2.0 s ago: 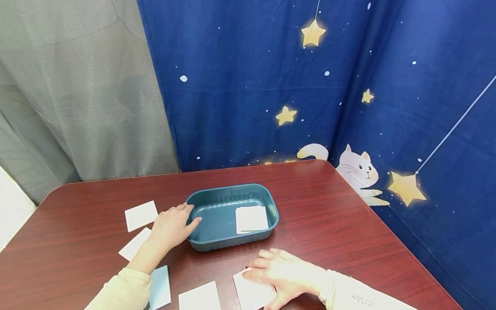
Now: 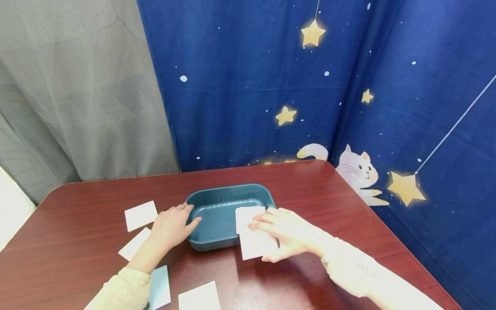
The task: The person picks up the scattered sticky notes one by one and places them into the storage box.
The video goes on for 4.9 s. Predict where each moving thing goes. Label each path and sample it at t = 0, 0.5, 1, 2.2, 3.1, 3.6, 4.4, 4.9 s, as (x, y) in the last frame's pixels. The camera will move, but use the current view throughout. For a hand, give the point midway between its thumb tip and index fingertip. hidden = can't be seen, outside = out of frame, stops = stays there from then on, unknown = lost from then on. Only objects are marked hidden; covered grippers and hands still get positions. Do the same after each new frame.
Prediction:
pale pink sticky note pad: (258, 239) (256, 231) (254, 224) (251, 211) (249, 214) (249, 216) stops
right hand: (252, 245) (250, 235) (248, 229) (244, 216) (242, 217) stops

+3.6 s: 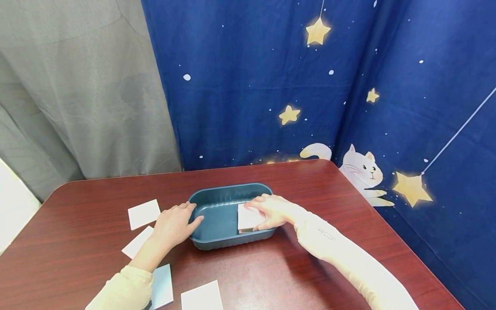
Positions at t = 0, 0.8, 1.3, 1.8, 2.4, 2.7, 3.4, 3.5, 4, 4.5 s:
right hand: (245, 219) (246, 221) (246, 220) (245, 211) (255, 210) (257, 212) stops

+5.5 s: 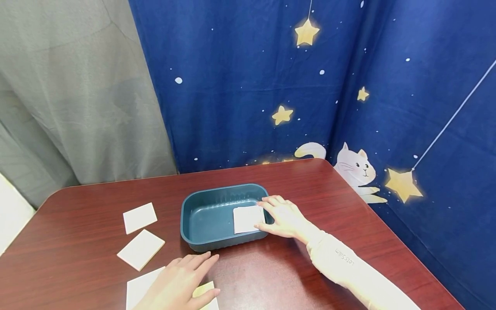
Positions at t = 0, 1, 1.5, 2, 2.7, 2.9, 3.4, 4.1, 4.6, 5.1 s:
left hand: (215, 276) (216, 297) (212, 297) (211, 300) (212, 308) stops

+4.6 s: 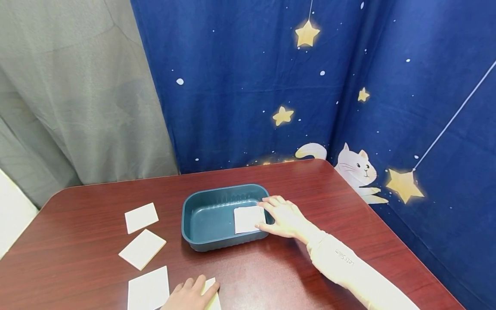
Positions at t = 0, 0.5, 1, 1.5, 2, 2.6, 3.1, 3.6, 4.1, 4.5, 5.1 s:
pale yellow sticky note pad: (206, 298) (206, 297) (206, 296) (206, 296) (206, 296) (206, 297) (205, 297) (211, 299) (212, 300) (212, 293) (203, 245)
left hand: (214, 306) (214, 306) (215, 304) (216, 304) (216, 303) (216, 304) (217, 303) (211, 288) (218, 294) (218, 283) (201, 227)

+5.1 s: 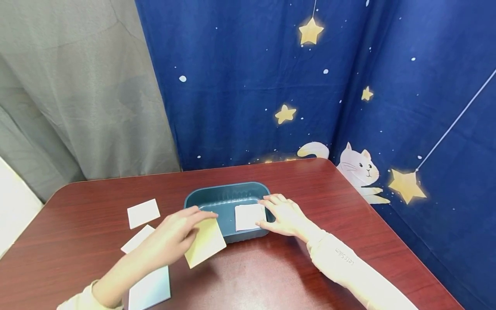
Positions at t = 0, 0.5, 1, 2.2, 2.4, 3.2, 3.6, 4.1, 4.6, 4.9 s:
pale yellow sticky note pad: (203, 242) (206, 217) (207, 215) (210, 223) stops
left hand: (202, 224) (205, 200) (207, 198) (209, 211) (208, 212) (210, 214) (214, 215) (216, 210) (205, 209) (196, 208)

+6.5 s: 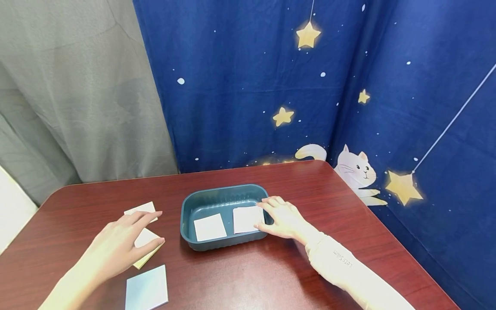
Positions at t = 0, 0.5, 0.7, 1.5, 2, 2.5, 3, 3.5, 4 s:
left hand: (156, 228) (159, 247) (160, 255) (157, 272) (157, 274) (157, 276) (157, 281) stops

